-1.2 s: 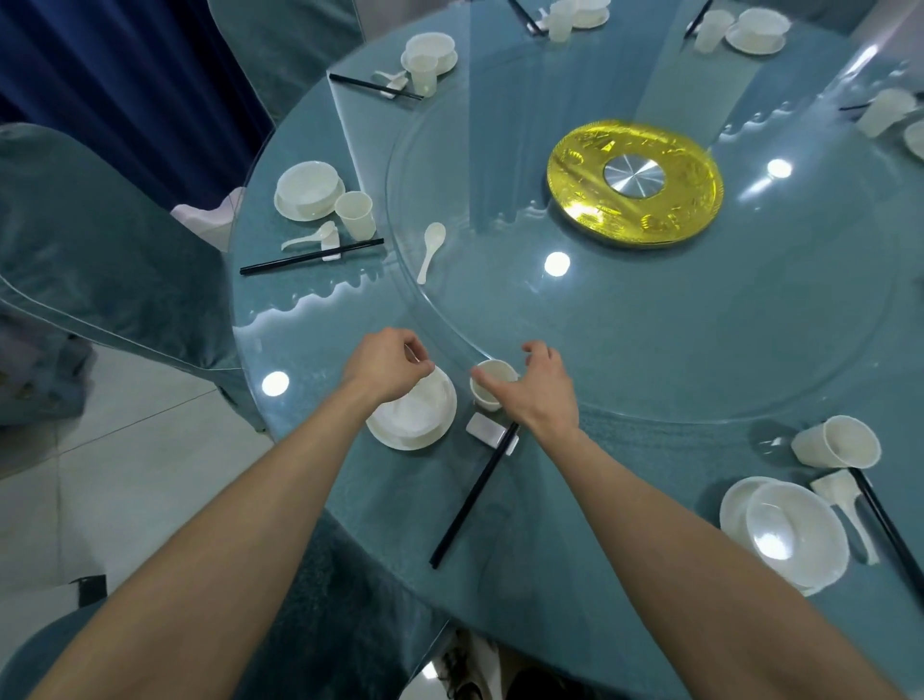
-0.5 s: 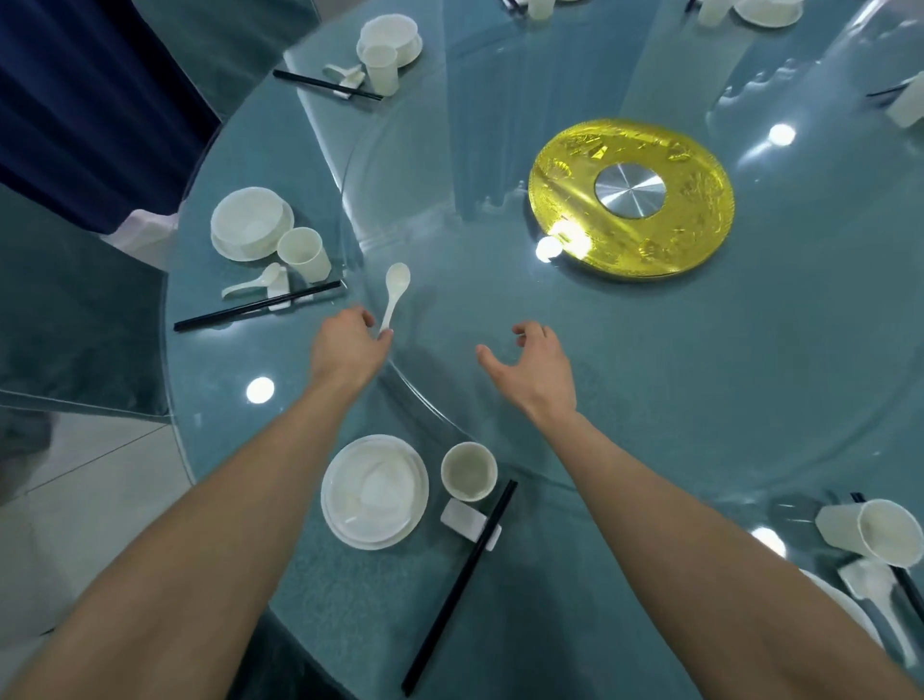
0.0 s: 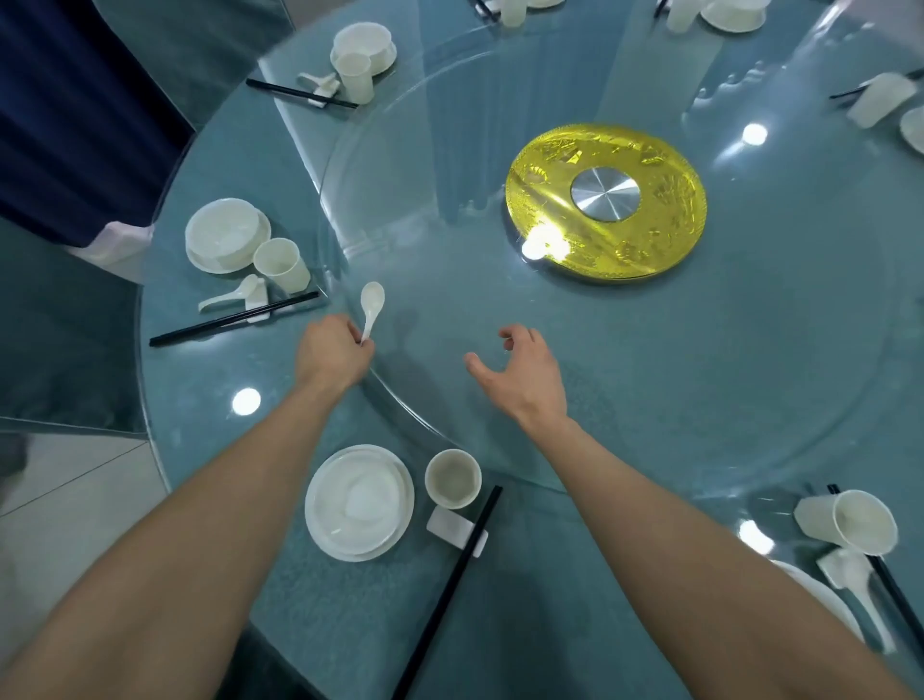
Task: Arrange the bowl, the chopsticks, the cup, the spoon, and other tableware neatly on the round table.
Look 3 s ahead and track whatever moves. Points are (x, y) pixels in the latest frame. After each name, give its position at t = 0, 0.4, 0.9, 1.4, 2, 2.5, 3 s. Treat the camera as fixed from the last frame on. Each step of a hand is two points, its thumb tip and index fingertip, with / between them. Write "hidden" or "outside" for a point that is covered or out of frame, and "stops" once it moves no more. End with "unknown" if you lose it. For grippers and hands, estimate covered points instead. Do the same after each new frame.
white ceramic spoon: (371, 309) (369, 351) (387, 466) (427, 540) (439, 532) (439, 532) (440, 542)
left hand: (365, 345)/(361, 348) (364, 388)/(356, 389) (378, 501)/(371, 500) (410, 572)/(405, 573) (421, 561)/(416, 563) (425, 564)/(413, 569) (419, 580)/(405, 575)
right hand: (470, 353)/(504, 333) (475, 402)/(509, 378) (517, 503)/(540, 472) (525, 544)/(544, 511) (533, 540)/(551, 509) (534, 543)/(553, 512) (573, 617)/(592, 579)

